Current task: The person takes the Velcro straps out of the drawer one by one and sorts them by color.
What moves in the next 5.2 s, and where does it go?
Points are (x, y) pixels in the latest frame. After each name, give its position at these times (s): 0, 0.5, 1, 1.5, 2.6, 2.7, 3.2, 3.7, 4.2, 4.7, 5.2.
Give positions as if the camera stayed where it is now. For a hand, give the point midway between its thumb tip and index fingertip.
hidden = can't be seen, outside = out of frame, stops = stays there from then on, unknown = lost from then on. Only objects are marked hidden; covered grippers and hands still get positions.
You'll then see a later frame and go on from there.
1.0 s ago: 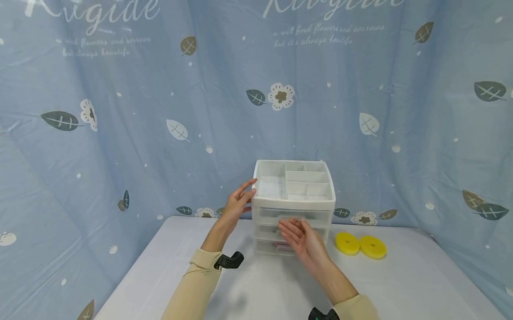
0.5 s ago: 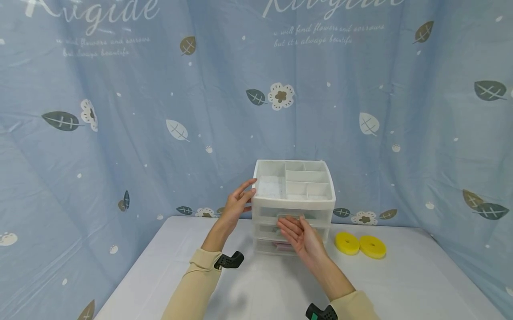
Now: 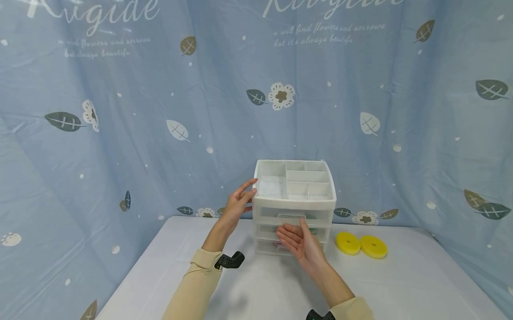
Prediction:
clear plastic drawer: (293, 232) (293, 232) (293, 232) (293, 232) (293, 248) (293, 250) (292, 255) stops
right hand: (291, 224) (288, 235) (290, 236) (290, 235) (292, 255) (291, 257) (290, 265) (290, 267) (290, 269) (291, 269) (294, 255)

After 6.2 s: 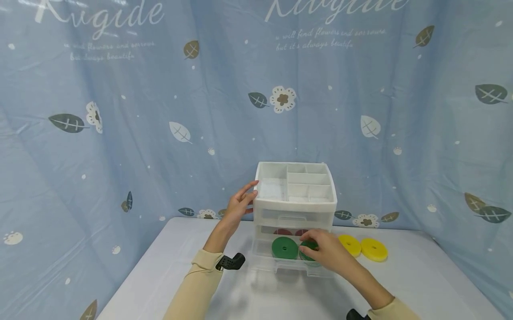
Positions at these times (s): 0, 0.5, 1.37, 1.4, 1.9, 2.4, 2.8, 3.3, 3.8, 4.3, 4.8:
green Velcro strap roll: (312, 251) (312, 250) (311, 250) (311, 250) (308, 250) (307, 248) (309, 246) (321, 242) (351, 246) (354, 268) (354, 270)
right hand: (299, 247) (299, 252) (298, 255) (298, 255) (297, 256) (295, 254) (297, 251) (310, 242) (342, 242) (345, 269) (345, 271)

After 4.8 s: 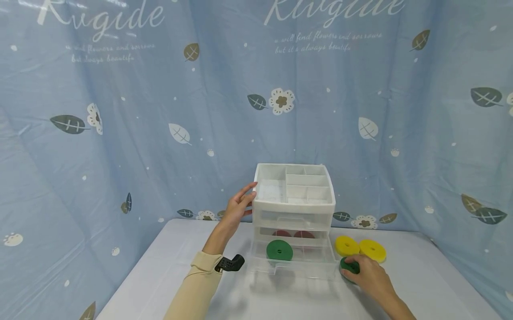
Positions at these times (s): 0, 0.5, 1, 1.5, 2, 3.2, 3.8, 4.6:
right hand: (344, 272) (344, 270) (344, 271) (343, 273) (341, 275) (320, 252) (307, 252) (285, 245)

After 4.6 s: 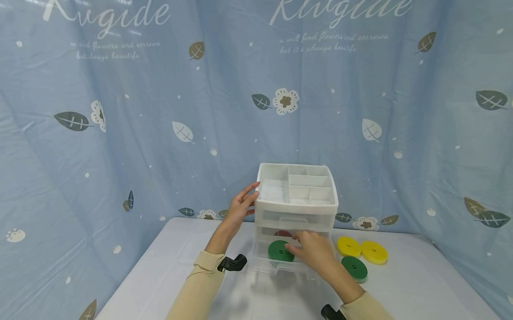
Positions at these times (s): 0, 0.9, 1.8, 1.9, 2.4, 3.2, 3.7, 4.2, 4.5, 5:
green Velcro strap roll: (281, 252) (281, 251) (279, 248) (279, 248) (279, 247) (281, 245) (298, 244) (332, 247) (352, 252) (375, 269)
right hand: (287, 245) (271, 248) (267, 252) (267, 252) (268, 252) (270, 249) (285, 243) (319, 246) (341, 249) (367, 267)

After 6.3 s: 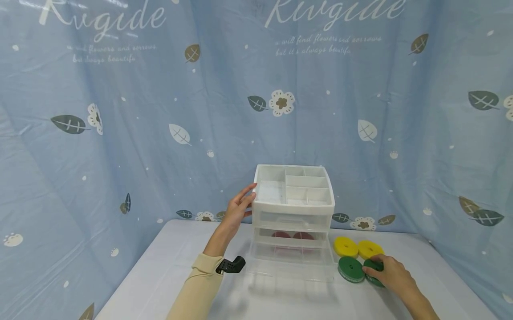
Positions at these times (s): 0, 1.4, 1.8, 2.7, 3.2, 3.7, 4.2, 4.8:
right hand: (367, 269) (360, 263) (335, 251) (294, 287) (291, 284) (288, 278) (287, 275) (287, 274)

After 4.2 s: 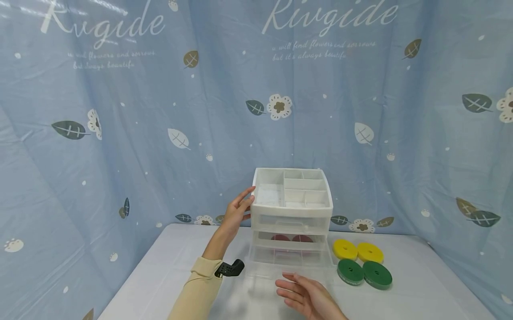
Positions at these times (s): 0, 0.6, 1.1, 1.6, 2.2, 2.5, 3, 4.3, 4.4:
clear plastic drawer: (289, 264) (290, 264) (290, 262) (290, 255) (290, 248) (289, 244) (289, 241) stops
right hand: (286, 278) (286, 277) (286, 272) (283, 261) (281, 252) (281, 247) (280, 243) (280, 257) (281, 257)

